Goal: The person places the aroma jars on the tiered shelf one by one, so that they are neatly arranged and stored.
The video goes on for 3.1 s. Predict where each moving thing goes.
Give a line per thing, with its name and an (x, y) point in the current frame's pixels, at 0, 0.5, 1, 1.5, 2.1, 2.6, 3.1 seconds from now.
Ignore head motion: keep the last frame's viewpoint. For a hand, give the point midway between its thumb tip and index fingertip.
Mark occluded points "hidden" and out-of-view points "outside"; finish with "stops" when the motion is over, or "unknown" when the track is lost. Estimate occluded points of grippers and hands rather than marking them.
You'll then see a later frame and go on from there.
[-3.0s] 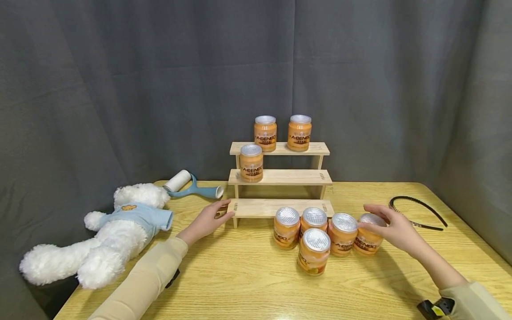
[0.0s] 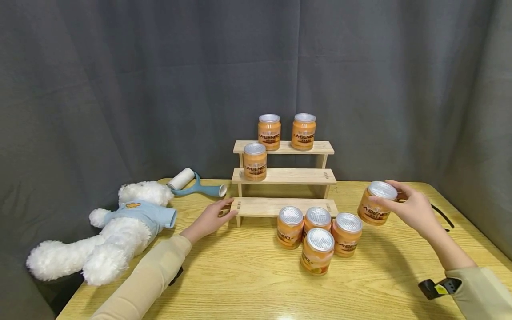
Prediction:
orange aroma jar with silver lid: (377, 203) (362, 193) (343, 183) (325, 175) (302, 168) (294, 167) (288, 165)
right hand: (374, 189) (360, 178) (341, 168) (323, 160) (301, 153) (293, 153) (287, 152)

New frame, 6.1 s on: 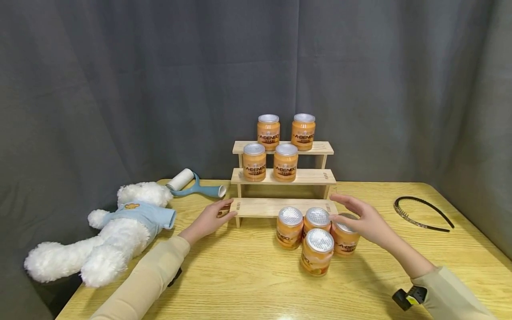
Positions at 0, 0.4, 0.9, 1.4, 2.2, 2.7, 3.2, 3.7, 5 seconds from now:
orange aroma jar with silver lid: (345, 236) (345, 236) (348, 235) (349, 233) (354, 229) (360, 211) (348, 194) (332, 175) (314, 164)
right hand: (327, 204) (333, 216) (339, 217) (344, 217) (351, 214) (357, 197) (347, 179) (332, 161) (315, 152)

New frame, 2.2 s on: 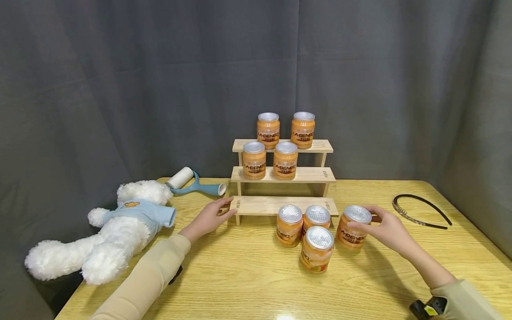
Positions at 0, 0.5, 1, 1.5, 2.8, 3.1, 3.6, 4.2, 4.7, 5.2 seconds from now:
orange aroma jar with silver lid: (353, 227) (360, 209) (348, 192) (331, 173) (314, 162) stops
right hand: (350, 212) (357, 195) (346, 177) (331, 160) (314, 151) (314, 150) (315, 151) (315, 153) (322, 164) (318, 187)

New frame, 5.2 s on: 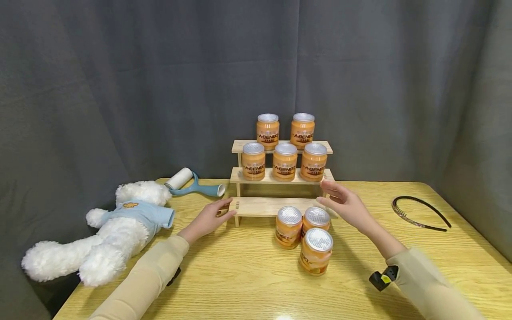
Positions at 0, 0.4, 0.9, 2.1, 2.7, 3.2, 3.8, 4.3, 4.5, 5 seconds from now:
orange aroma jar with silver lid: (315, 223) (315, 223) (315, 225) (316, 224) (316, 223) (318, 214) (315, 203) (313, 198) stops
right hand: (318, 188) (313, 206) (310, 214) (312, 214) (313, 211) (316, 202) (315, 187) (313, 183) stops

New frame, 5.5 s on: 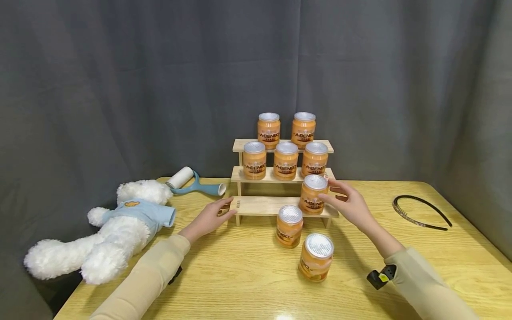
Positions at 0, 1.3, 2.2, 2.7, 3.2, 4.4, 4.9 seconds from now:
orange aroma jar with silver lid: (317, 258) (316, 256) (313, 253) (310, 253) (307, 248) (282, 188) (283, 186)
right hand: (321, 185) (315, 236) (310, 238) (307, 239) (304, 232) (281, 173) (280, 173)

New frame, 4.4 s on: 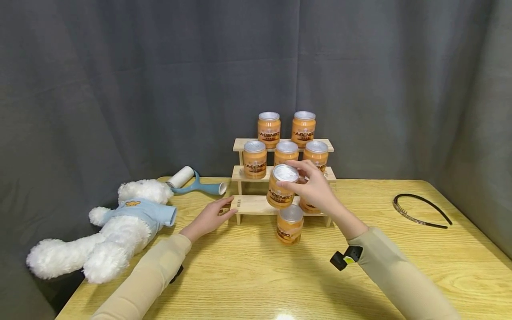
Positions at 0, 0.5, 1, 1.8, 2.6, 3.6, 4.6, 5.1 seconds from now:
orange aroma jar with silver lid: (290, 225) (290, 225) (290, 225) (290, 225) (290, 225) (291, 226) (290, 235) (287, 238)
right hand: (281, 172) (280, 172) (281, 179) (283, 183) (289, 186) (291, 211) (291, 222) (283, 226)

